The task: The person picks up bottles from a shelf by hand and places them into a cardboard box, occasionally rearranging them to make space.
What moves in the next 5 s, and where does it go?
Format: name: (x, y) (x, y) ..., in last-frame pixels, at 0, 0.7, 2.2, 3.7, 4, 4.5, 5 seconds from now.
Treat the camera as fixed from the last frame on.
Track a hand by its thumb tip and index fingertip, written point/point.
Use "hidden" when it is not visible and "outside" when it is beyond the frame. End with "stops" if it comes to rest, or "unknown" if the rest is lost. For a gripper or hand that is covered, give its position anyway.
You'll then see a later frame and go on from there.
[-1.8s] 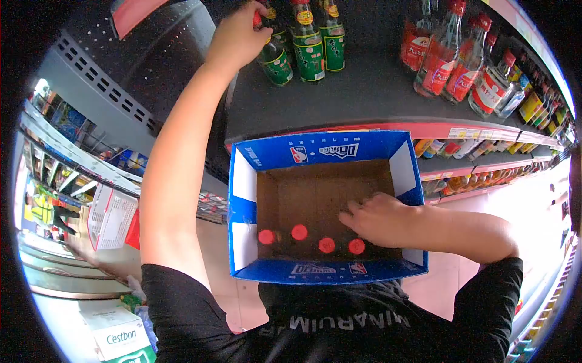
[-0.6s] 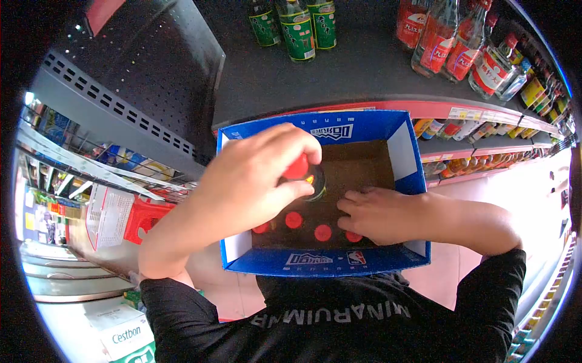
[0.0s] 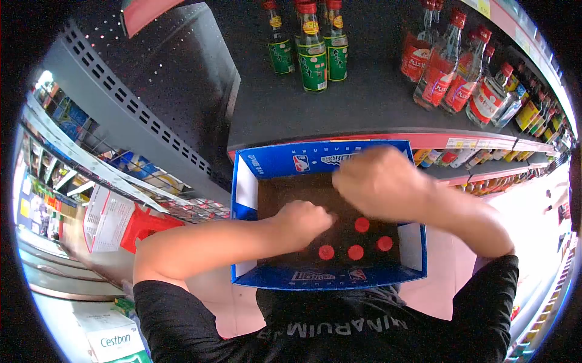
green-label glass bottle with red cap: (279, 45) (279, 45) (279, 45) (279, 45) (281, 46) (265, 43) (273, 195)
left hand: (309, 231)/(317, 225) (315, 230)/(327, 222) (307, 232)/(319, 216) (274, 16)/(276, 1) (281, 12)/(259, 2) (254, 8)/(241, 7) (271, 179)/(263, 153)
right hand: (351, 190)/(352, 182) (293, 15)/(310, 7) (342, 217)/(331, 205) (335, 239)/(333, 214) (335, 237)/(323, 212) (330, 235)/(313, 217) (330, 238)/(310, 217)

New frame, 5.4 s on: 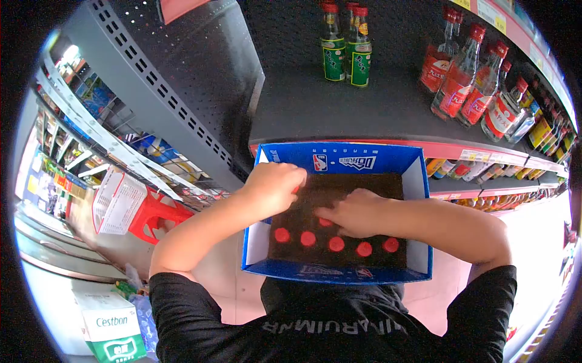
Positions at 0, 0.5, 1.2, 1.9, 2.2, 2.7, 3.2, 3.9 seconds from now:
green-label glass bottle with red cap: (360, 56) (360, 56) (360, 56) (360, 59) (368, 68) (413, 143) (379, 182) hidden
left hand: (296, 198)/(296, 185) (296, 212)/(298, 206) (315, 223)/(314, 220) (313, 226)/(346, 205) (314, 228)/(345, 205) (317, 228)/(359, 208) (315, 230)/(355, 210) (315, 229)/(350, 209)
right hand: (343, 236)/(323, 213) (344, 237)/(322, 213) (345, 239)/(327, 219) (360, 24)/(362, 1) (374, 44)/(370, 18) (436, 152)/(456, 155) (375, 190)/(371, 174) (383, 212)/(363, 198)

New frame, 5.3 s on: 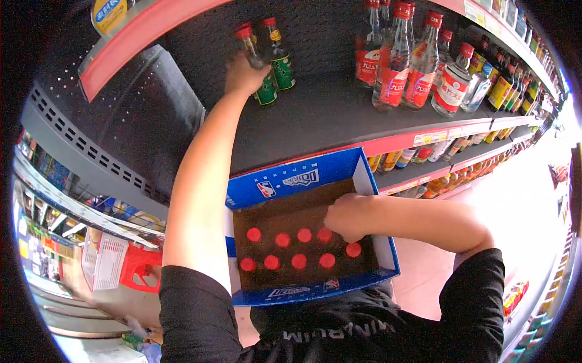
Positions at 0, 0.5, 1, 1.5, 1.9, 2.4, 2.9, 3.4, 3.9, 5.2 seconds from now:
green-label glass bottle with red cap: (260, 77) (250, 101) (315, 208) (299, 204) hidden hidden hidden hidden hidden hidden
green-label glass bottle with red cap: (280, 62) (280, 62) (280, 62) (280, 62) (280, 62) (280, 62) (280, 62) (280, 62) (280, 62) (296, 77)
left hand: (268, 66)/(248, 51) (265, 119)/(242, 75) (303, 231)/(312, 202) (295, 217)/(300, 205) (285, 224)/(301, 209) (314, 252)/(329, 226) (317, 250)/(323, 229) (314, 252)/(332, 221) (315, 255)/(333, 221) (322, 252)/(350, 215)
right hand: (351, 235)/(347, 227) (347, 240)/(342, 225) (356, 239)/(358, 234) (356, 241)/(356, 237) (354, 239)/(356, 232) (360, 237)/(362, 230) (358, 235)/(354, 228) (360, 230)/(349, 219) (357, 226)/(355, 221) (291, 70)/(294, 53)

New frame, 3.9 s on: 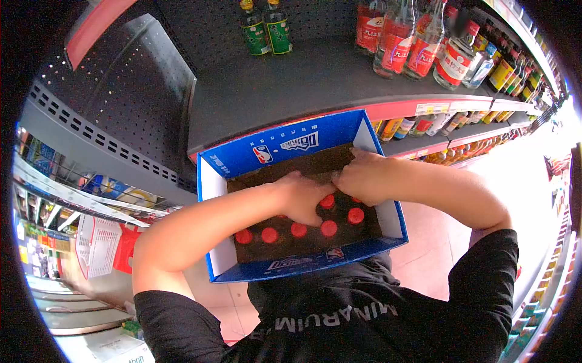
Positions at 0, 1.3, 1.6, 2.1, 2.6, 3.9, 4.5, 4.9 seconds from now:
green-label glass bottle with red cap: (277, 29) (295, 39) (335, 77) (339, 157) hidden hidden hidden hidden
green-label glass bottle with red cap: (254, 31) (254, 31) (254, 31) (254, 31) (254, 31) (255, 31) (289, 52) (314, 150)
left hand: (315, 224)/(333, 188) (322, 221)/(352, 182) (319, 229)/(344, 187) (318, 227)/(347, 184) (318, 218)/(345, 181) outside (266, 22)/outside (326, 174)/(328, 138)
right hand: (359, 193)/(357, 188) (291, 30)/(294, 13) (366, 86)/(368, 57) (352, 164)/(349, 136) (351, 177)/(341, 166) (356, 187)/(355, 181) (356, 187)/(355, 181) (363, 192)/(358, 186)

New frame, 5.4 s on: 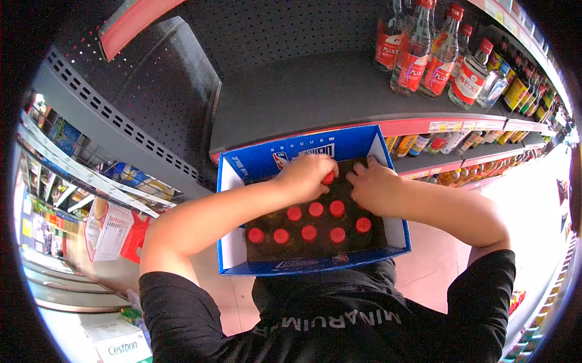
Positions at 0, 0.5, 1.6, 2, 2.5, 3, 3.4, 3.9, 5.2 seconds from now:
left hand: (326, 192)/(331, 174) (324, 200)/(335, 169) (326, 202)/(332, 180) (327, 203)/(332, 180) (327, 203)/(332, 181) (328, 202)/(332, 182) (326, 204)/(334, 180) (326, 203)/(333, 180) (264, 214)/(270, 196)
right hand: (368, 203)/(366, 197) (365, 196)/(360, 188) stops

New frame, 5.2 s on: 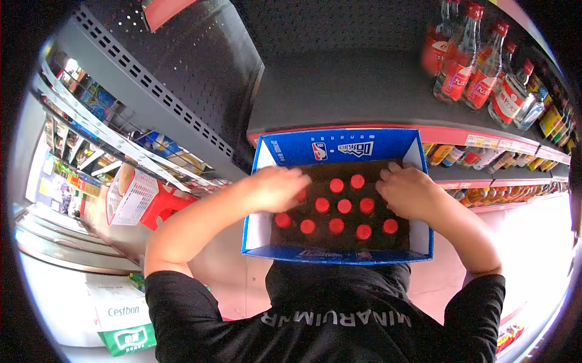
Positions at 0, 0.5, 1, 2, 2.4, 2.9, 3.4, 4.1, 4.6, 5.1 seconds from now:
green-label glass bottle with red cap: (300, 195) (288, 153) (270, 94) (280, 51) (276, 44) stops
green-label glass bottle with red cap: hidden hidden hidden hidden hidden hidden (392, 195) (328, 52) (307, 40) (300, 39)
left hand: (294, 201)/(302, 184) (291, 195)/(297, 189) (250, 36)/(251, 39) (287, 16)/outside (333, 185)/(340, 168) (333, 196)/(336, 186) (335, 195)/(337, 186) (332, 189)/(330, 189) stops
right hand: (392, 205)/(390, 189) (391, 205)/(390, 190) (392, 207)/(390, 190) (392, 199)/(391, 191) (392, 201)/(391, 190) (391, 205)/(386, 188) (407, 191)/(404, 177) (311, 9)/(318, 3) (281, 8)/outside (333, 83)/(335, 71)

